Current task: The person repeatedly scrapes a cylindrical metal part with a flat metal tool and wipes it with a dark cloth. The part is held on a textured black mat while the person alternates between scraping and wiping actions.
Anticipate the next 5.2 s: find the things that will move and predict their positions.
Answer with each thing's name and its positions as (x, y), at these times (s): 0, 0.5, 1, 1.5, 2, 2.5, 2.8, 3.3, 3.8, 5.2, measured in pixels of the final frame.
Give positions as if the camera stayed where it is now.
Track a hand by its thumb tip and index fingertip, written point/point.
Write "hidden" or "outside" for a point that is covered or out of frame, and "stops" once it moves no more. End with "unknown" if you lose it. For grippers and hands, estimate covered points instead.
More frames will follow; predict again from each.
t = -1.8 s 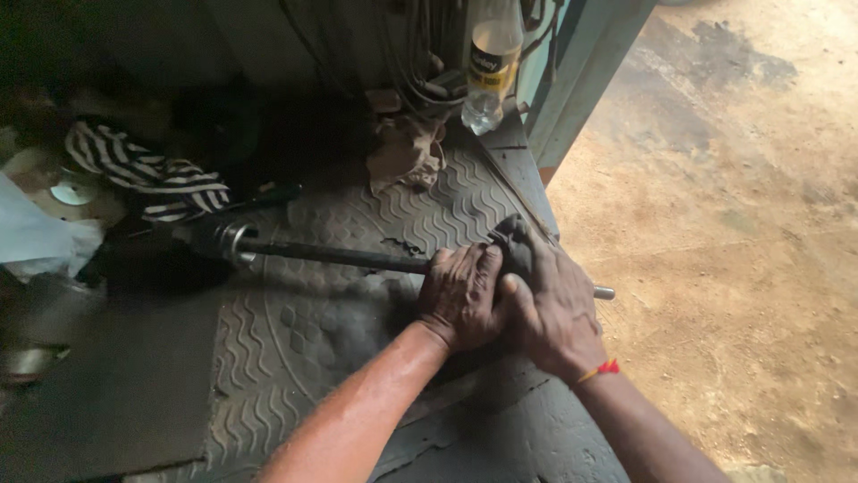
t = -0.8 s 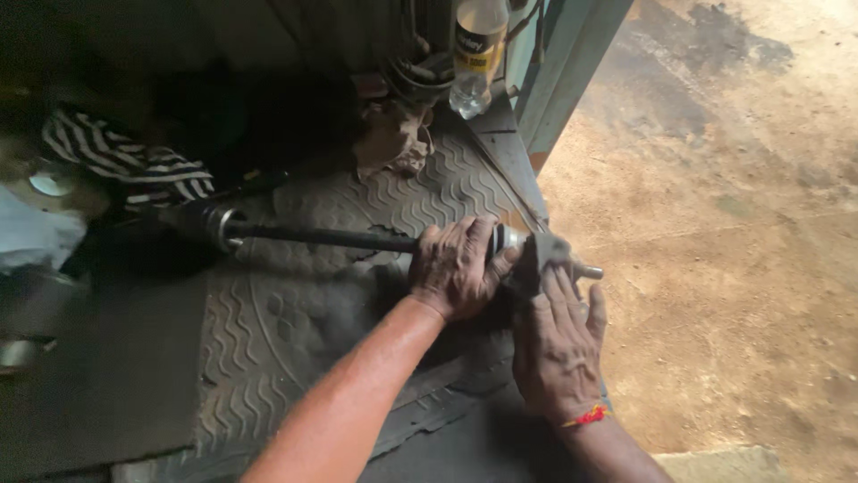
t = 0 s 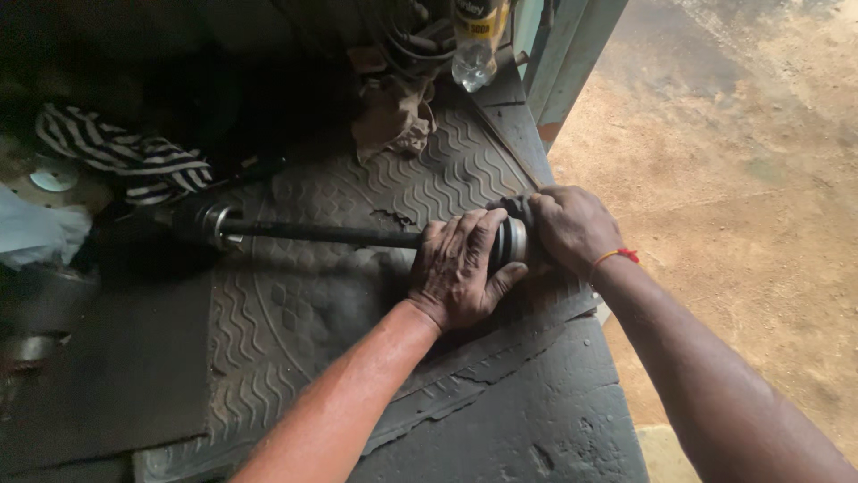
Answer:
metal CV axle shaft: (379, 237) (376, 240) (369, 251) (364, 248) (369, 251) (371, 251) (373, 256) (374, 256) (368, 250) (366, 251)
dark cloth: (526, 217) (530, 224) (521, 214) (551, 233) (498, 240) (528, 227) (532, 249) (582, 214) (710, 258) (587, 129)
left hand: (524, 268)/(500, 209) (525, 297)/(505, 216) (518, 287)/(502, 209) (503, 268)/(485, 218) (512, 268)/(501, 218) (493, 257)/(490, 216) (491, 253)/(498, 216) (525, 294)/(504, 216) (508, 268)/(496, 196) (512, 260)/(491, 190)
right hand: (538, 195)/(538, 208) (543, 207)/(548, 215) (535, 202)/(535, 202) (499, 318)/(543, 250) (499, 217)/(486, 188) (497, 291)/(537, 223) (489, 294)/(533, 222) (632, 154)/(597, 170) (802, 238)/(734, 211) (538, 137)/(568, 99)

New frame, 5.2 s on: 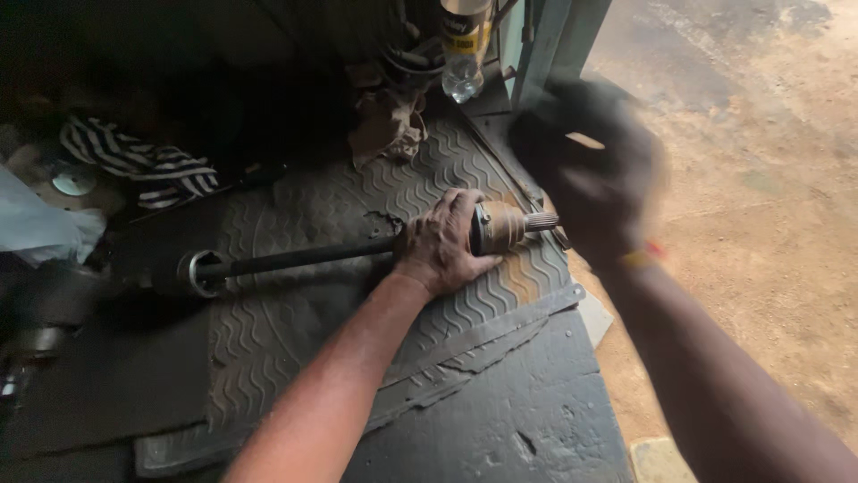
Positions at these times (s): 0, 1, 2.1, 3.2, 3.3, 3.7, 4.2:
metal CV axle shaft: (359, 250) (373, 249) (378, 246) (382, 246) (379, 241) (377, 249) (380, 260)
dark cloth: (563, 134) (346, 201) stops
flat metal hacksaw blade: (476, 338) (606, 379) (581, 326) (577, 343) (561, 314) (588, 344) (587, 312)
left hand: (498, 259)/(478, 193) (520, 262)/(490, 200) (520, 262)/(485, 200) (510, 251)/(488, 198) (506, 247)/(484, 196) (505, 258)/(483, 200) (514, 274)/(492, 210)
right hand: (509, 138)/(533, 104) (547, 371)/(519, 344) (537, 244)/(528, 198) (538, 268)/(530, 208) (528, 243)/(519, 188) (546, 280)/(535, 217) (521, 236)/(513, 189)

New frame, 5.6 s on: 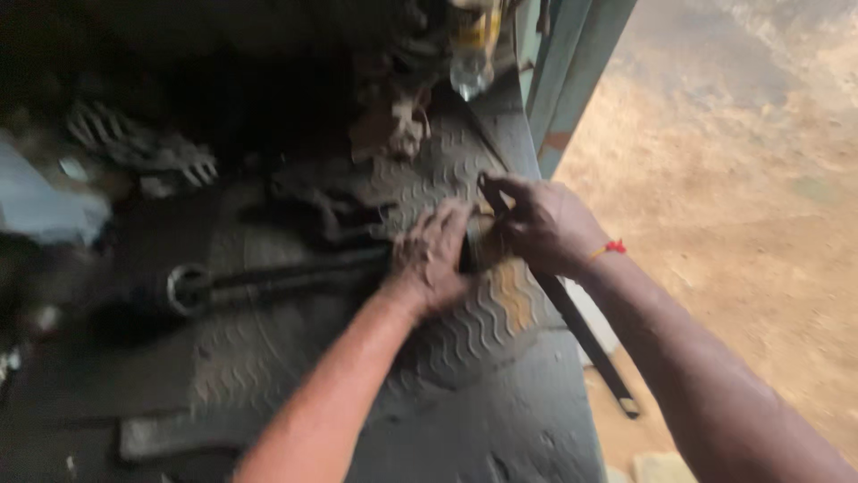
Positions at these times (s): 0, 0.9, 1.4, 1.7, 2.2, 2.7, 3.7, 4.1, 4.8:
metal CV axle shaft: (359, 258) (360, 269) (357, 275) (358, 284) (360, 282) (356, 283) (353, 271) stops
flat metal hacksaw blade: (556, 295) (562, 305) (575, 391) (565, 319) (566, 314) (553, 307) (575, 360) (558, 333) (567, 305)
left hand: (485, 280)/(471, 208) (488, 289)/(481, 220) (494, 288)/(465, 224) (497, 284)/(473, 221) (496, 290)/(480, 223) (493, 298)/(471, 217) (492, 272)/(463, 212) (493, 273)/(466, 218) (495, 275)/(477, 203)
right hand: (505, 230)/(490, 177) (505, 240)/(492, 191) (531, 306)/(517, 239) (506, 241)/(489, 189) (510, 246)/(494, 192) (507, 232)/(489, 183) (536, 298)/(529, 233) (522, 257)/(509, 203) (520, 236)/(497, 183)

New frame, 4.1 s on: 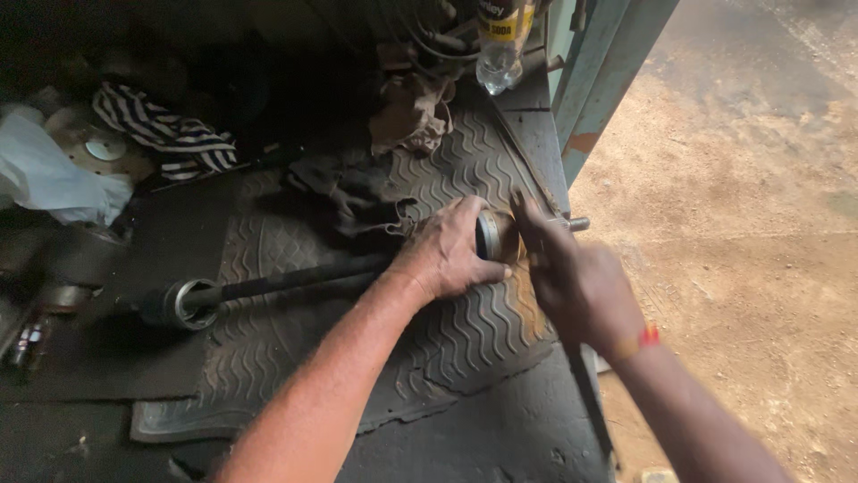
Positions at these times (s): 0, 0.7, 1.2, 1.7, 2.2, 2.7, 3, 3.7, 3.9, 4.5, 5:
metal CV axle shaft: (367, 264) (362, 266) (362, 280) (358, 274) (344, 274) (346, 270) (360, 290) (368, 297) (360, 300) (348, 274) (345, 286)
flat metal hacksaw blade: (566, 338) (577, 310) (574, 365) (572, 396) (549, 373) (585, 415) (625, 404) (600, 320) (602, 376) (559, 320) (561, 321)
left hand: (503, 273)/(478, 215) (505, 275)/(490, 201) (507, 289)/(484, 229) (510, 272)/(486, 215) (499, 253)/(474, 224) (503, 256)/(478, 226) (506, 299)/(489, 227) (511, 301)/(493, 224) (509, 303)/(497, 231) (503, 273)/(481, 202) (509, 270)/(471, 216)
right hand: (533, 259)/(523, 202) (532, 236)/(511, 181) (537, 282)/(523, 222) (546, 314)/(535, 246) (535, 286)/(523, 219) (554, 345)/(544, 283) (587, 328)/(585, 263) (520, 247)/(507, 207) (547, 283)/(524, 232) (531, 252)/(509, 198) (527, 252)/(506, 199)

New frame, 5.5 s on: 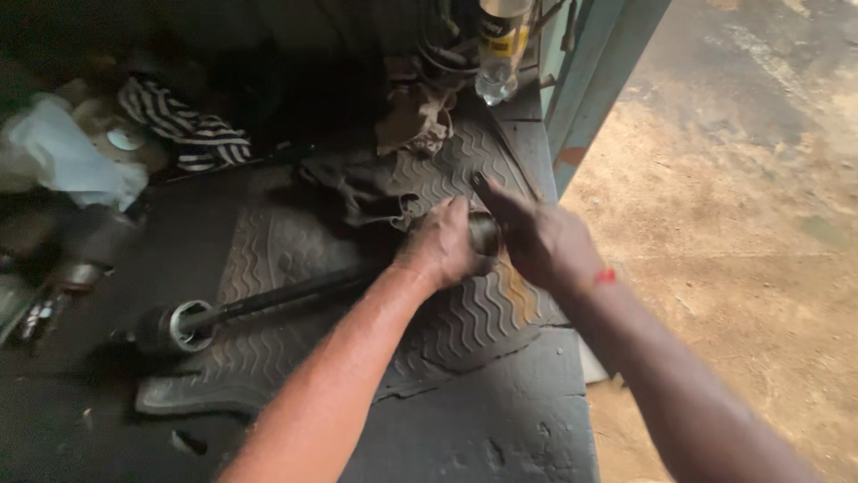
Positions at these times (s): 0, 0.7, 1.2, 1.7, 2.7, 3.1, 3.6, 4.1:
metal CV axle shaft: (354, 275) (349, 270) (342, 263) (346, 273) (382, 270) (398, 273) (381, 273) (373, 267)
flat metal hacksaw blade: (547, 284) (542, 292) (535, 292) (602, 394) (654, 378) (655, 308) (629, 316) (622, 335)
left hand: (490, 264)/(464, 214) (485, 258)/(466, 216) (481, 248)/(467, 210) (478, 277)/(471, 223) (505, 235)/(492, 229) (508, 238)/(498, 233) (500, 234)/(492, 232) (496, 227)/(485, 233)
right hand: (504, 225)/(486, 179) (498, 233)/(489, 180) (508, 230)/(490, 178) (584, 336)/(593, 291) (599, 310)/(604, 284) (555, 253)/(539, 239) (540, 257)/(527, 242) (538, 269)/(530, 245)

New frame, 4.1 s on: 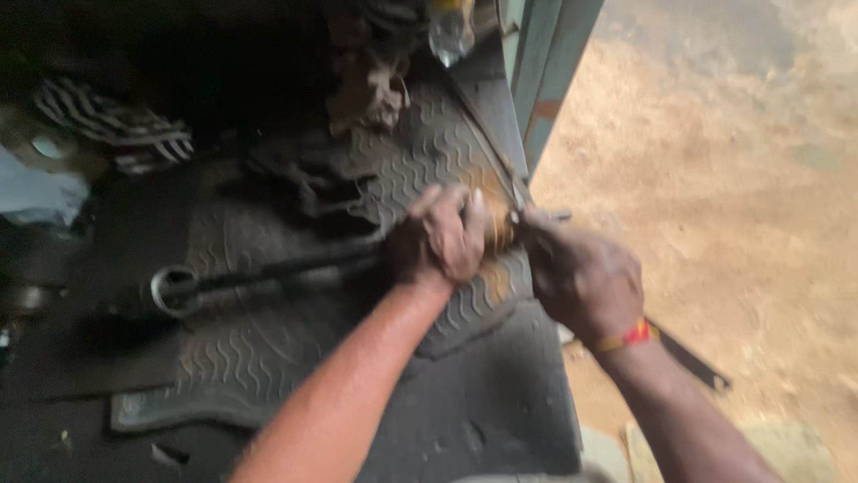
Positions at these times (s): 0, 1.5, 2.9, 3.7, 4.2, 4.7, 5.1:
metal CV axle shaft: (346, 254) (345, 241) (344, 237) (340, 240) (346, 233) (339, 231) (338, 224)
flat metal hacksaw blade: (619, 303) (626, 314) (613, 281) (604, 273) (596, 272) (594, 260) (619, 299)
left hand: (476, 196)/(466, 203) (463, 171)/(450, 196) (463, 169)/(454, 195) (463, 165)/(457, 188) (459, 164)/(452, 181) (449, 172)/(444, 180) (448, 145)/(437, 170)
right hand: (525, 238)/(515, 213) (548, 236)/(547, 204) (521, 215)/(509, 199) (515, 211)/(496, 190) (517, 209)/(506, 184) (522, 216)/(508, 179) (550, 246)/(546, 215)

